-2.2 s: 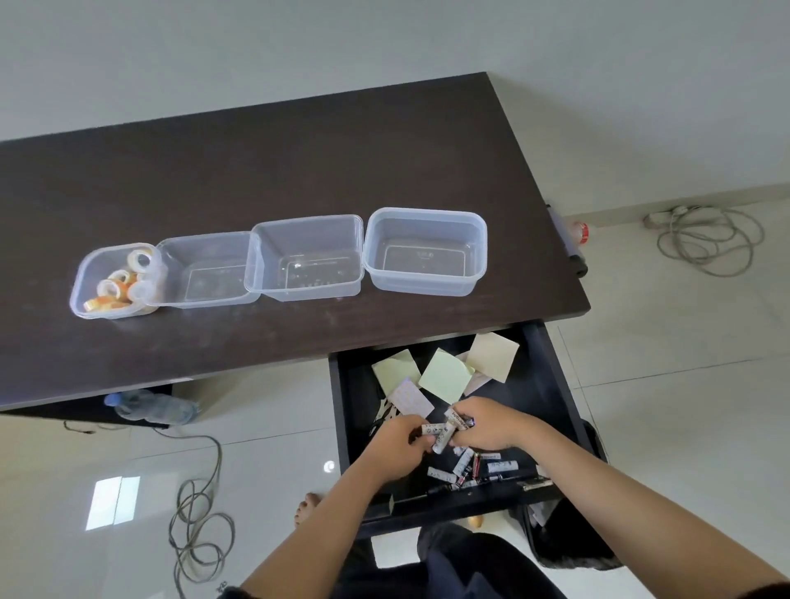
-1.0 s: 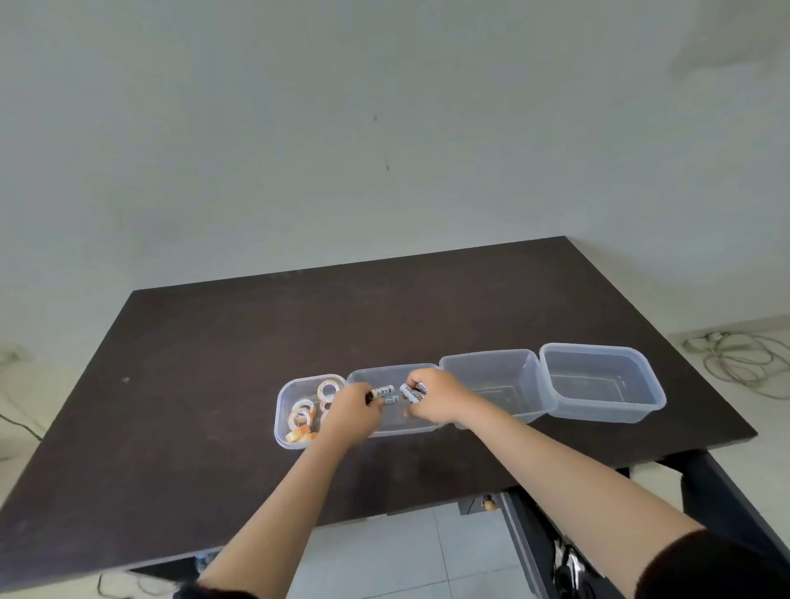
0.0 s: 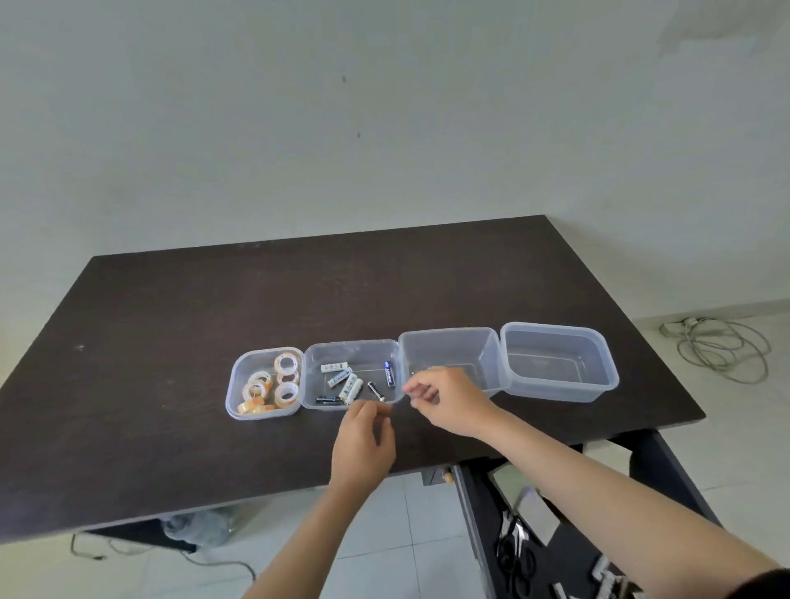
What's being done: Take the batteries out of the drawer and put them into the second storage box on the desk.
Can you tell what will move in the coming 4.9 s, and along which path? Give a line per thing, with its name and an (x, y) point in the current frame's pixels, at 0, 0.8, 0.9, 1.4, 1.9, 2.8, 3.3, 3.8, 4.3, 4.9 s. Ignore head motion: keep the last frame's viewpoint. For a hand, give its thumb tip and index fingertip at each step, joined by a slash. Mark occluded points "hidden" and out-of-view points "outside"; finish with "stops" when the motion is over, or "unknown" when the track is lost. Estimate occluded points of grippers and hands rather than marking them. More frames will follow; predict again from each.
bunch of batteries: (606, 578) (606, 578) (606, 578) (610, 596) outside (596, 579) (481, 479) (356, 384) (350, 370) (364, 387)
left hand: (382, 421)/(389, 410) outside/(563, 592) outside/(556, 583) outside/(581, 584) outside (569, 581)/(567, 577) (465, 484)/(469, 487) (344, 398)/(342, 405) (333, 385)/(341, 365) (432, 435)/(441, 425)
right hand: (415, 401)/(404, 392) (642, 578)/(615, 549) (649, 588)/(613, 549) (640, 595)/(605, 571) outside (615, 564)/(624, 571) (504, 471)/(508, 481) (364, 376)/(371, 381) (358, 365)/(350, 359) (459, 417)/(450, 415)

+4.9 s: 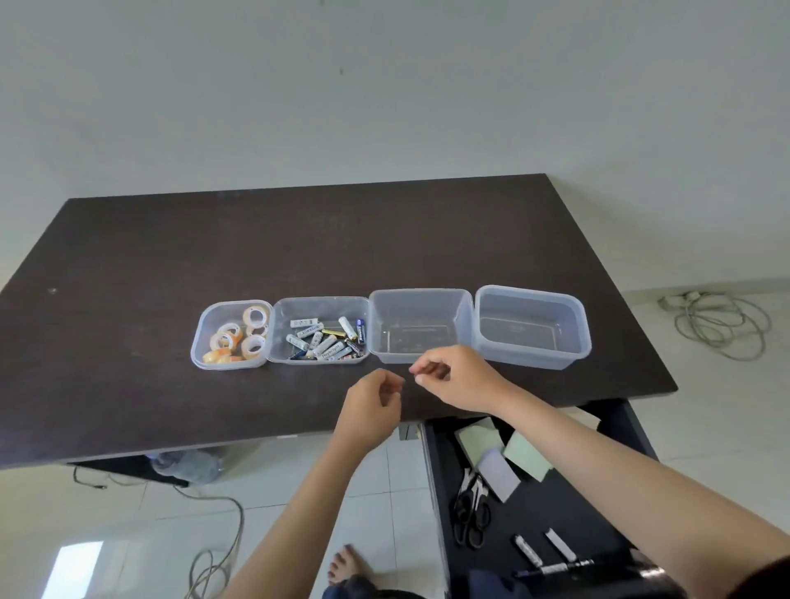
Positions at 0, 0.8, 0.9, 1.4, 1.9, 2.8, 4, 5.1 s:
bunch of batteries: (546, 552) (545, 555) (547, 560) (546, 569) (543, 571) (538, 548) (323, 327) (322, 341)
left hand: (391, 393)/(402, 384) (538, 563)/(523, 533) (534, 563)/(521, 535) (544, 571)/(539, 571) (541, 573)/(543, 575) (537, 572)/(544, 565) (305, 338)/(311, 327) (363, 399)/(374, 382)
right hand: (418, 377)/(410, 375) (595, 562)/(558, 535) (597, 562)/(559, 545) (567, 566)/(560, 561) (568, 569)/(567, 568) (569, 545)/(556, 539) (339, 328)/(343, 340) (390, 354)/(382, 350)

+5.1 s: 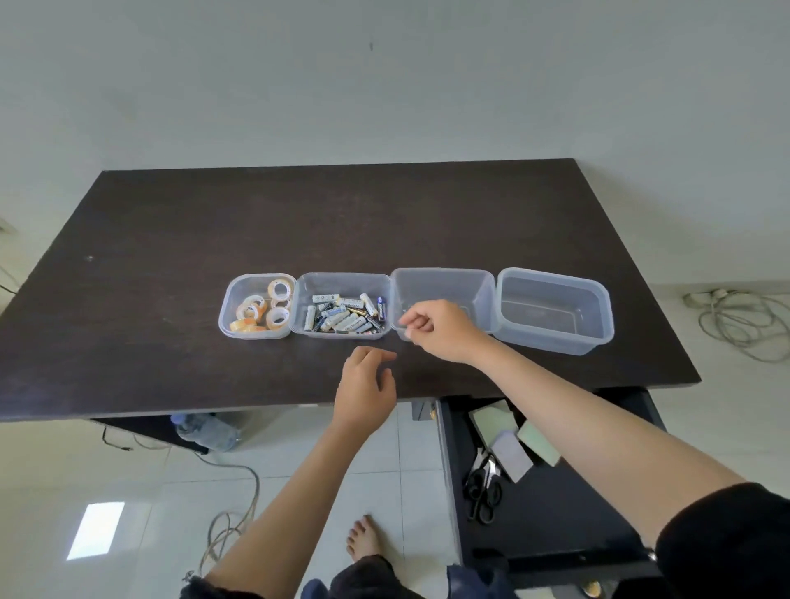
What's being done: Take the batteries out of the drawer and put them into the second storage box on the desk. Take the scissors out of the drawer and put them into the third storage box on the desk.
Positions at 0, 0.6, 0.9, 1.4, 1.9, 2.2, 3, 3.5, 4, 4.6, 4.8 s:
bunch of black-handled scissors: (483, 485) (483, 485) (489, 467) (489, 471) (495, 472) (494, 474) (493, 468) (503, 444) (484, 334) (466, 291) (465, 289)
lilac sticky note pad: (511, 456) (511, 456) (511, 456) (523, 461) hidden hidden (547, 472) stops
left hand: (382, 371)/(393, 356) (504, 468)/(500, 445) (506, 488)/(483, 452) (503, 504)/(482, 471) (510, 510)/(497, 475) (510, 513)/(494, 477) (514, 510)/(488, 471) (519, 501)/(492, 446) (476, 379)/(466, 317) (449, 322)/(456, 281) (442, 316)/(455, 278)
right hand: (410, 329)/(402, 325) (536, 448)/(526, 448) (532, 467)/(515, 454) (528, 474)/(500, 443) (533, 481)/(513, 447) (523, 469)/(495, 427) (518, 459)/(491, 430) (537, 445)/(509, 403) (519, 348)/(511, 301) (494, 299)/(494, 262) (489, 298)/(491, 262)

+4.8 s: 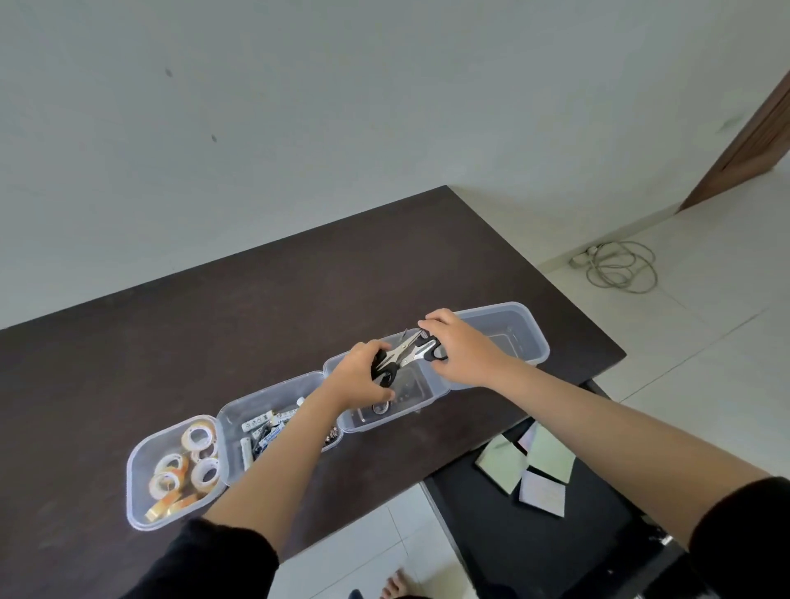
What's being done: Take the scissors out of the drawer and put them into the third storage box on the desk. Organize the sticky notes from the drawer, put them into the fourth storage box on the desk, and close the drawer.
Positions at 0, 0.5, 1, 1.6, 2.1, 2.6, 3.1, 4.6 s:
bunch of black-handled scissors: (404, 353) (395, 372) (393, 380) (385, 387) stops
light green sticky note pad: (552, 453) (552, 453) (552, 453) (552, 453) (552, 453) (552, 453) (544, 465) (556, 502)
pale yellow sticky note pad: (565, 416) (565, 416) (565, 416) (565, 416) (565, 416) (565, 416) (565, 416) (573, 444)
left hand: (392, 394)/(390, 348) (404, 396)/(367, 337) (405, 419)/(356, 343) (484, 434)/(447, 396) (565, 509)/(533, 484) (550, 493)/(512, 460) (548, 489)/(514, 467) (551, 510)/(535, 484)
right hand: (431, 359)/(419, 321) (409, 375)/(395, 332) (408, 378)/(393, 341) (476, 392)/(464, 381) (583, 460)/(581, 457) (572, 453)/(566, 433) (565, 468)/(573, 454) (598, 436)/(590, 431)

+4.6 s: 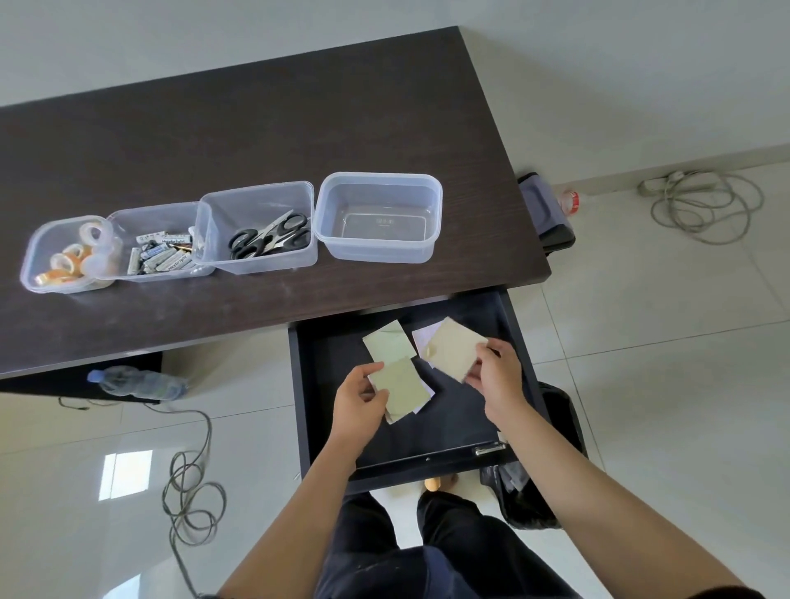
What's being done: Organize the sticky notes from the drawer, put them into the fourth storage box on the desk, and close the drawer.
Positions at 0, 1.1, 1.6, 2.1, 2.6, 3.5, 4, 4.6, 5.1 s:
light green sticky note pad: (400, 388) (387, 406) (348, 408) (360, 416) (385, 408) (374, 406) (372, 404) (381, 423) (386, 430)
pale yellow sticky note pad: (453, 348) (385, 402) (344, 402) (357, 411) (376, 407) (371, 403) (369, 401) (378, 421) (384, 428)
yellow-green sticky note pad: (389, 343) (389, 343) (383, 349) (395, 355) (406, 385) (372, 400) (372, 399) (380, 419) (385, 425)
pink sticky note pad: hidden (445, 342) (445, 342) (445, 342) (445, 342) (439, 341) (440, 346) (443, 375) (432, 380)
lilac sticky note pad: (427, 336) (427, 336) (427, 336) (427, 336) (427, 336) (432, 338) (434, 345) stops
left hand: (385, 391)/(383, 366) (374, 417)/(382, 386) (332, 417)/(339, 384) (346, 429)/(350, 392) (378, 422)/(369, 380) (357, 407)/(367, 384) (357, 417)/(367, 384) (364, 437)/(377, 402) (367, 446)/(380, 408)
right hand: (478, 347)/(476, 341) (395, 382)/(401, 371) (395, 361)/(383, 322) (396, 350)/(407, 347) (407, 392)/(423, 378) (436, 336)/(463, 331) (452, 353)/(466, 336) (461, 377)/(470, 369) (445, 380)/(453, 379)

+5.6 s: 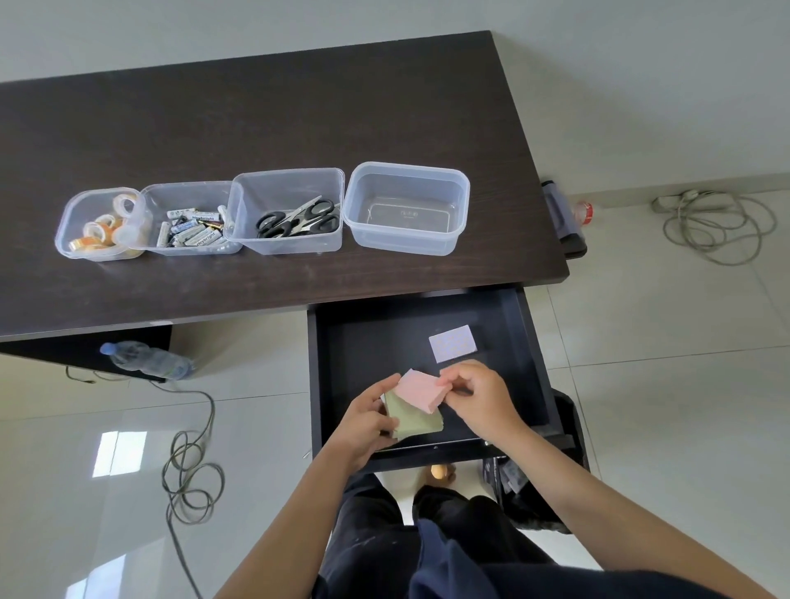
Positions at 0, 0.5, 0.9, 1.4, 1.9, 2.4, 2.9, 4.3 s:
light green sticky note pad: (412, 416) (415, 403) (411, 404) (391, 393) (395, 388) (397, 388) (400, 391) (363, 406)
pale yellow sticky note pad: (411, 414) (414, 401) (409, 402) (390, 392) (394, 387) (395, 386) (400, 389) (362, 405)
yellow-green sticky note pad: (413, 415) (417, 398) (414, 399) (395, 389) (398, 385) (398, 383) (402, 386) (366, 402)
pink sticky note pad: (421, 390) (415, 396) (404, 395) (382, 385) (386, 381) (392, 376) (398, 386) (351, 404)
lilac sticky note pad: (452, 343) (452, 343) (452, 343) (447, 344) (454, 351) (411, 367) (403, 375) (348, 396)
left hand: (397, 428)/(406, 382) (403, 416)/(403, 362) (394, 400)/(402, 379) (380, 394)/(380, 376) (385, 390)/(387, 372) (399, 382)/(392, 353) (390, 385)/(385, 354) (347, 411)/(346, 382)
right hand: (444, 395)/(437, 386) (420, 398)/(426, 382) (405, 398)/(416, 385) (462, 353)/(454, 315) (459, 357)/(465, 355) (414, 380)/(419, 368) (412, 370)/(416, 373) (413, 407)/(421, 381)

